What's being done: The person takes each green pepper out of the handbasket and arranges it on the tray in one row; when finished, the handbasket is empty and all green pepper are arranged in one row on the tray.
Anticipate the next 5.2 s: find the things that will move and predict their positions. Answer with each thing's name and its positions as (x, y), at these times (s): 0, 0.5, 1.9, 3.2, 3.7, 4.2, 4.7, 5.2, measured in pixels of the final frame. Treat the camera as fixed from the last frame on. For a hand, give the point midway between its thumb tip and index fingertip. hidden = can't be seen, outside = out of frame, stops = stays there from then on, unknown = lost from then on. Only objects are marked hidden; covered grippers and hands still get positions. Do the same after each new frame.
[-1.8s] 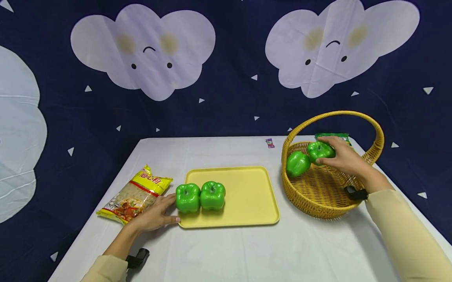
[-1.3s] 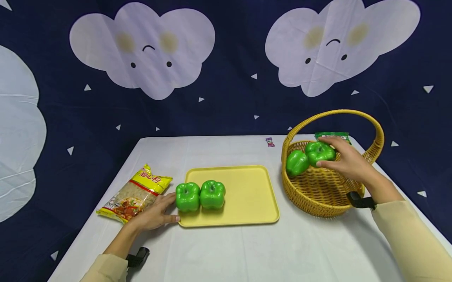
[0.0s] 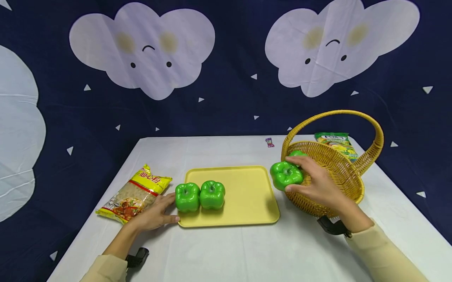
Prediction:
green bell pepper: (286, 175) (268, 181) (243, 190) (238, 193) stops
right hand: (288, 176) (269, 181) (242, 189) (241, 190) (240, 191) (239, 191) (240, 190) (252, 176)

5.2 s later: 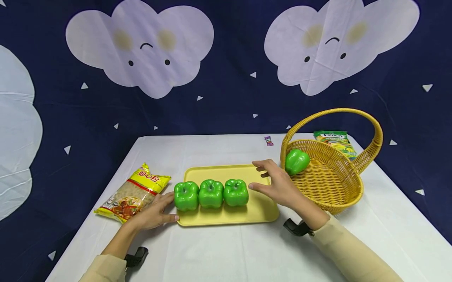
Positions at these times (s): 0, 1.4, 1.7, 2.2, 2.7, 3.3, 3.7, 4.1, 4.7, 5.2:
green bell pepper: (297, 161) (297, 161) (297, 162) (297, 162) (297, 163) (299, 172) stops
right hand: (252, 175) (296, 150) (297, 151) (296, 155) (297, 157) (298, 164) (301, 168) (302, 168) (304, 169) (301, 167)

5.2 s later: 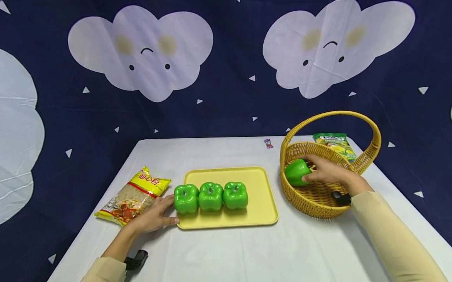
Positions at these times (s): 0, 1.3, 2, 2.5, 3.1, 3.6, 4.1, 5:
green bell pepper: (297, 172) (303, 164) (295, 173) (279, 182) (264, 190) (262, 193) stops
right hand: (300, 169) (300, 159) (294, 171) (277, 180) (261, 188) (259, 191) stops

